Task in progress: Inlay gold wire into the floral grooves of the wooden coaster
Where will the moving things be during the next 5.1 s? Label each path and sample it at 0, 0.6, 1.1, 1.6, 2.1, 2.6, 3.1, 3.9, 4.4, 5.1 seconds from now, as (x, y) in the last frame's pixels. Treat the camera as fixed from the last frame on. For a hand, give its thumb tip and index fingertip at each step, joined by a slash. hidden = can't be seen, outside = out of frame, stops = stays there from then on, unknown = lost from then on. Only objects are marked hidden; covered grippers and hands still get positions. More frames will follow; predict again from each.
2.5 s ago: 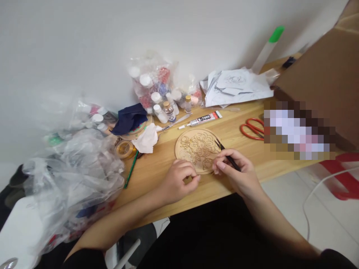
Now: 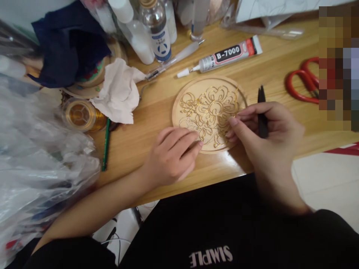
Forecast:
black tweezers: (263, 114) (276, 110) (231, 156) (228, 157) (227, 157) (227, 156) (227, 156) (226, 158) (226, 157) (256, 164)
left hand: (193, 152)/(202, 147) (197, 154)/(202, 147) (198, 153)/(200, 146) (196, 154)/(201, 146) (194, 152)/(201, 143) (197, 153)/(202, 140) (197, 154)/(201, 145) (195, 153)/(202, 144) (194, 152)/(201, 141) (204, 160)/(202, 141)
right hand: (231, 122)/(239, 117) (236, 119)/(257, 107) (210, 164)/(207, 162) (210, 165)/(210, 163) (209, 163)/(212, 163) unknown

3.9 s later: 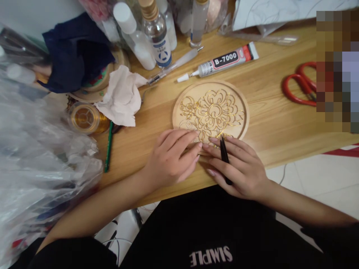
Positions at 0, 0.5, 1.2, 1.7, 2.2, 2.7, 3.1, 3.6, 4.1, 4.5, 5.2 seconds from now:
black tweezers: (225, 160) (225, 159) (253, 165) (237, 167) (234, 154) (235, 146) (232, 138) (229, 135) stops
left hand: (195, 155)/(201, 146) (194, 153)/(200, 143) (203, 161)/(202, 143) (202, 158)/(200, 144) (200, 157)/(200, 144) (199, 155)/(200, 144) (197, 152)/(200, 143) stops
right hand: (209, 168)/(209, 164) (208, 168)/(209, 163) (236, 169)/(224, 162) (217, 161)/(215, 156) (213, 157)/(210, 152) (220, 152)/(209, 150) (219, 147)/(207, 147) (221, 140)/(207, 147) (222, 141)/(208, 147) (223, 141)/(206, 147) (219, 142)/(207, 148)

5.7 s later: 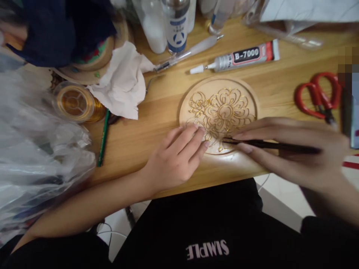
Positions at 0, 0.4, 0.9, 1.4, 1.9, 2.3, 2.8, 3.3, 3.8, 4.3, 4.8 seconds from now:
black tweezers: (270, 146) (250, 170) (235, 173) (232, 176) (233, 176) (237, 175) (238, 174) (240, 173) (246, 168) (246, 168) (248, 169)
right hand: (240, 149)/(236, 143) (228, 162)/(230, 158) (219, 163)/(217, 160) (218, 166)/(214, 166) (219, 166)/(214, 167) (221, 164)/(218, 163) (224, 165)/(217, 166) (226, 166)/(214, 165) (226, 161)/(222, 161) (228, 164)/(222, 163) (229, 163)/(224, 162)

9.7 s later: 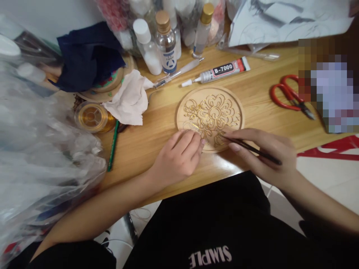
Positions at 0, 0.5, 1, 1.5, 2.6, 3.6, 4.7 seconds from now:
black tweezers: (252, 149) (230, 164) (228, 165) (228, 165) (237, 153) (241, 146) (232, 158)
right hand: (229, 147)/(223, 140) (219, 163)/(211, 153) (216, 162)/(210, 153) (216, 162)/(209, 152) (220, 151)/(217, 143) (220, 148)/(216, 143) (215, 151)/(214, 149)

